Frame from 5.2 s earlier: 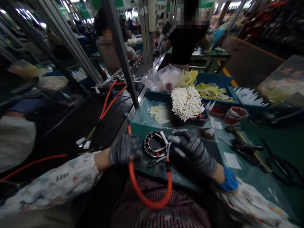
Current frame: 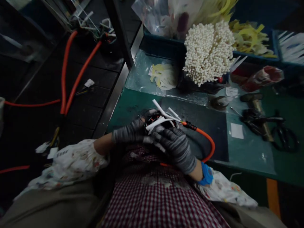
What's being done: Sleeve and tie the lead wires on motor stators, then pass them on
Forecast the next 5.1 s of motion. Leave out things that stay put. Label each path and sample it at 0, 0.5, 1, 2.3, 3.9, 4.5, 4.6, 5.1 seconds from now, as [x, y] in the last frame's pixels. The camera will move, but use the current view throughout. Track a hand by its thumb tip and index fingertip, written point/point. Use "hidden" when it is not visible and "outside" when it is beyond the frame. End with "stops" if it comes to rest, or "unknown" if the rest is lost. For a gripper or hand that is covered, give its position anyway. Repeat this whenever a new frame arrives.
motor stator with orange cable: [156, 124] [165, 129] [168, 133] [166, 120] [165, 118] [165, 120] stops
left hand: [155, 137]/[162, 109] [158, 141]/[161, 120] [163, 145]/[174, 126] [165, 128]/[167, 102] [170, 133]/[169, 130] [172, 131]/[174, 126] stops
right hand: [155, 140]/[149, 135] [169, 142]/[162, 138] [166, 138]/[175, 117] [172, 124]/[169, 122] unknown

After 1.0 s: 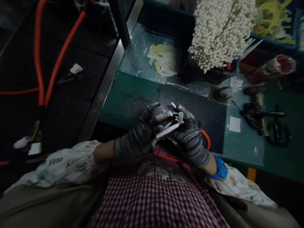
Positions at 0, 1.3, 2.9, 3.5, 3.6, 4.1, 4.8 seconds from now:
motor stator with orange cable: [165, 124] [164, 110] stops
left hand: [159, 136]/[173, 116] [162, 119]/[166, 90] [167, 124]/[166, 121] [169, 123]/[172, 117] stops
right hand: [163, 130]/[174, 107] [170, 115]/[167, 113] unknown

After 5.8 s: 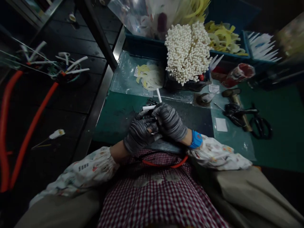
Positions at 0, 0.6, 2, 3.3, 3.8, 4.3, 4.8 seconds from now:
small glue bottle: [206, 98] [206, 98] [206, 98] [206, 98] [208, 98] [210, 98] [160, 143]
left hand: [161, 131]/[162, 127] [142, 128]/[147, 129] [152, 132]/[149, 129] [151, 132]/[151, 130] [146, 136]/[139, 125] [142, 112]/[142, 104] [143, 123]/[145, 109]
right hand: [154, 118]/[152, 119] [154, 116]/[148, 107] [171, 152]/[166, 154] [151, 139]/[149, 134] [184, 102]/[181, 102] [208, 94]/[212, 95] [157, 147]/[155, 136]

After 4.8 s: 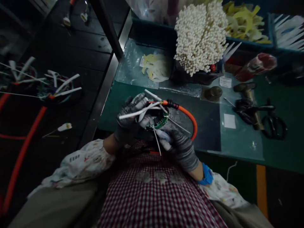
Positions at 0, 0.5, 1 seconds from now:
motor stator with orange cable: [154, 117] [152, 123] [167, 118]
small glue bottle: [163, 135] [165, 136] [181, 127]
left hand: [147, 115]/[149, 99] [146, 133]/[152, 115] [171, 113]/[178, 102]
right hand: [159, 139]/[158, 128] [158, 138]/[155, 134] [173, 131]/[171, 124]

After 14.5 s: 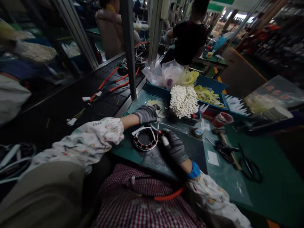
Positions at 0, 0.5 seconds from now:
left hand: [161, 121]/[160, 113] [159, 124]/[164, 118]

